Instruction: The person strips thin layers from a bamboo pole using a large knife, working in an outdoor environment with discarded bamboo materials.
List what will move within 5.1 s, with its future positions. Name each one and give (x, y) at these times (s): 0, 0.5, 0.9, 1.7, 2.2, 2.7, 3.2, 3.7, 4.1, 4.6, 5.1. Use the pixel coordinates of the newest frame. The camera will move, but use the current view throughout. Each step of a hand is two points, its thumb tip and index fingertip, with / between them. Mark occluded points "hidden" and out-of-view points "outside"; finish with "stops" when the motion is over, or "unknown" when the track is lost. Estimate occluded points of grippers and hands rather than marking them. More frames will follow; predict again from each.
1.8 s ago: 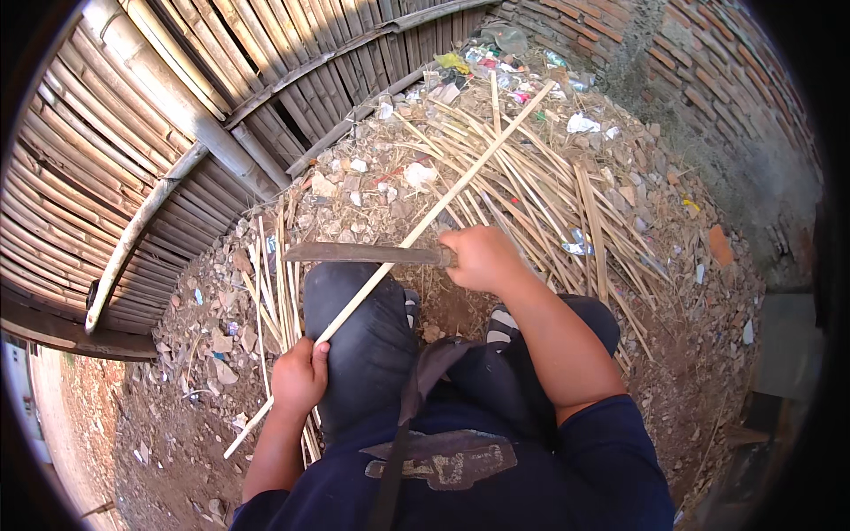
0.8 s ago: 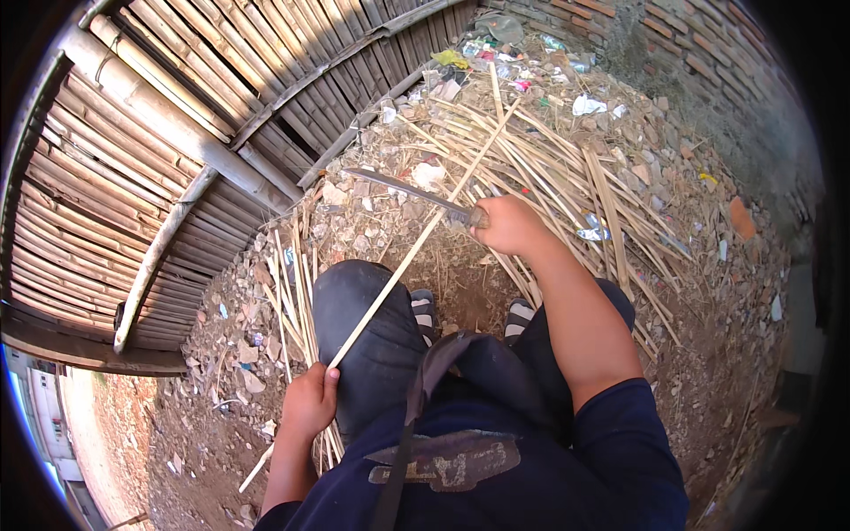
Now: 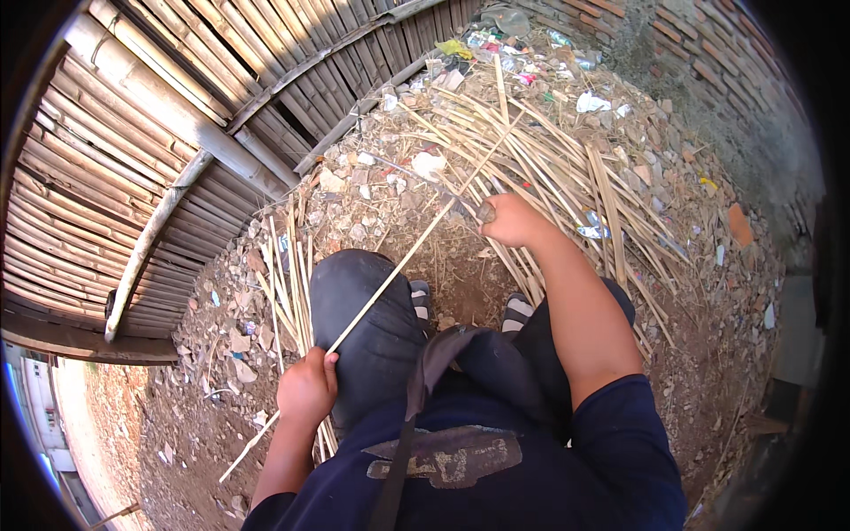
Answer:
large knife with wooden handle: (432, 185) (395, 228) (426, 191) (429, 203) (410, 221) (404, 245) (420, 208) (446, 177) (448, 167) (425, 195) (416, 212)
long thin bamboo strip: (386, 284) (385, 279) (388, 275) (390, 294) (398, 278) (398, 268) (391, 264) (386, 272) (384, 273) (381, 282) (387, 281)
right hand: (479, 231)/(485, 218) (462, 255)/(465, 239) (478, 238)/(483, 221) (482, 241)/(485, 222) (476, 252)/(478, 233) (473, 256)/(475, 239) (481, 253)/(478, 238) (492, 219)/(491, 204) (489, 216)/(486, 202) (486, 234)/(480, 221) (482, 245)/(478, 233)

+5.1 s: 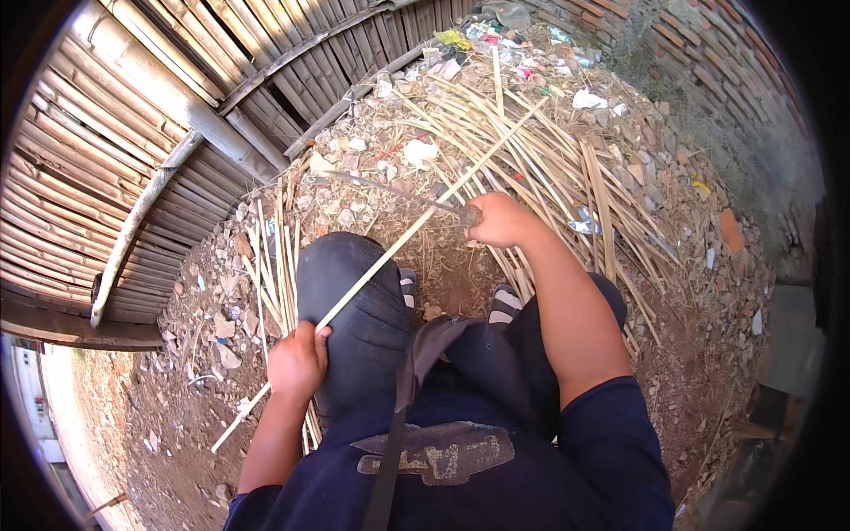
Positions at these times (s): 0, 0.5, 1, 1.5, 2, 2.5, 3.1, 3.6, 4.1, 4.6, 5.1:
large knife with wooden handle: (412, 198) (467, 160) (463, 166) (433, 186) (420, 175) (404, 189) (401, 197) (424, 181) (398, 178) (413, 167) (437, 141)
long thin bamboo strip: (379, 265) (376, 272) (390, 246) (391, 240) (381, 239) (376, 248) (379, 255) (378, 259) (379, 244) (375, 254) (374, 253)
right hand: (477, 234)/(473, 223) (502, 212)/(503, 203) (511, 216)/(515, 202) (490, 221)/(500, 203) (478, 224)/(476, 202) (469, 229)/(465, 212) (464, 239)/(460, 221) (477, 225)/(476, 209) (456, 231)/(457, 217) (462, 220)/(468, 206) (474, 201)/(485, 189)

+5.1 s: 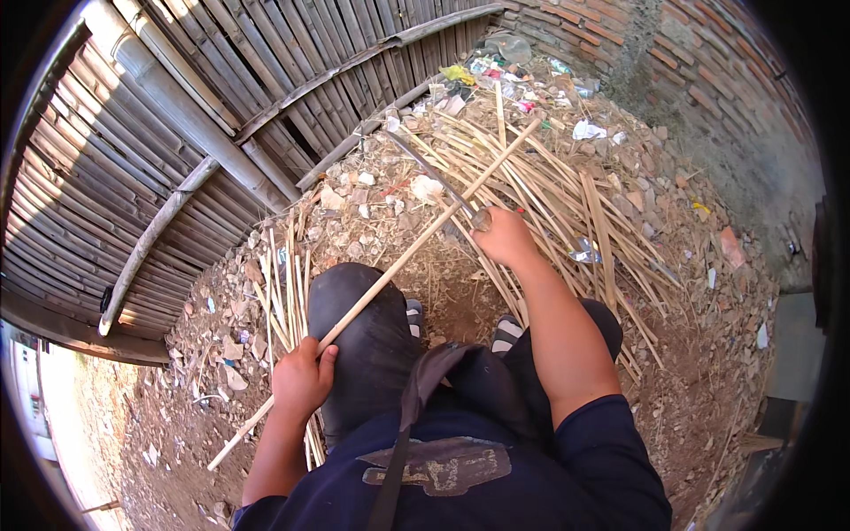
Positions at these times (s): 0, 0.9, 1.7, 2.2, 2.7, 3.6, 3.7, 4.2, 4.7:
large knife with wooden handle: (440, 178) (404, 225) (405, 232) (412, 222) (448, 193) (416, 208) (401, 223) (385, 246) (386, 254)
long thin bamboo strip: (380, 284) (393, 269) (404, 264) (397, 265) (396, 267) (388, 278) (391, 275) (392, 274) (397, 265)
left hand: (334, 349)/(315, 357) (323, 375)/(316, 387) (328, 369)/(318, 381) (325, 364)/(318, 378) (325, 363)/(319, 379) (330, 362)/(322, 376) (329, 363)/(321, 377) (326, 363)/(318, 381) (320, 361)/(318, 383)
right hand: (474, 235)/(484, 224) (463, 259)/(471, 245) (462, 271)/(463, 254) (456, 266)/(460, 249) (474, 240)/(483, 223) (462, 254)/(468, 243) (461, 261)/(465, 248) (445, 270)/(450, 253) (451, 273)/(456, 255)

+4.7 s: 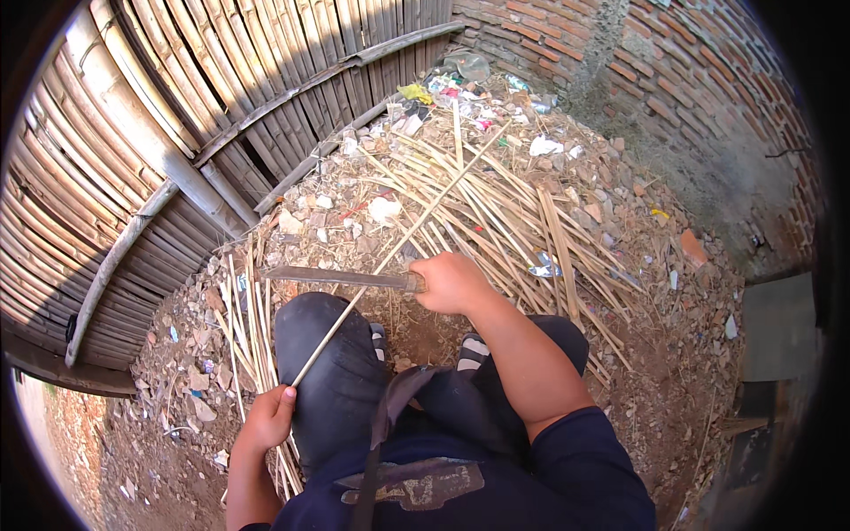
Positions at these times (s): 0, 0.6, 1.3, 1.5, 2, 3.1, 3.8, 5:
large knife with wooden handle: (352, 279) (427, 213) (348, 281) (395, 219) (370, 243) (424, 216) (363, 258) (356, 256)
long thin bamboo strip: (364, 289) (361, 304) (365, 294) (357, 289) (359, 285) (358, 315) (364, 299) (363, 290)
left hand: (291, 389)/(290, 411) (300, 386)/(292, 403) (292, 387)/(291, 411) (292, 382)/(294, 406) (297, 387)/(291, 406) (301, 398)/(290, 413) (297, 396)/(294, 413) (290, 409)/(287, 423)
right hand: (419, 296)/(423, 278) (461, 254)/(465, 242) (416, 296)/(418, 280) (434, 268)/(439, 252) (428, 282)/(432, 266) (451, 263)/(457, 251) (434, 279)/(434, 268) (428, 280)/(430, 269)

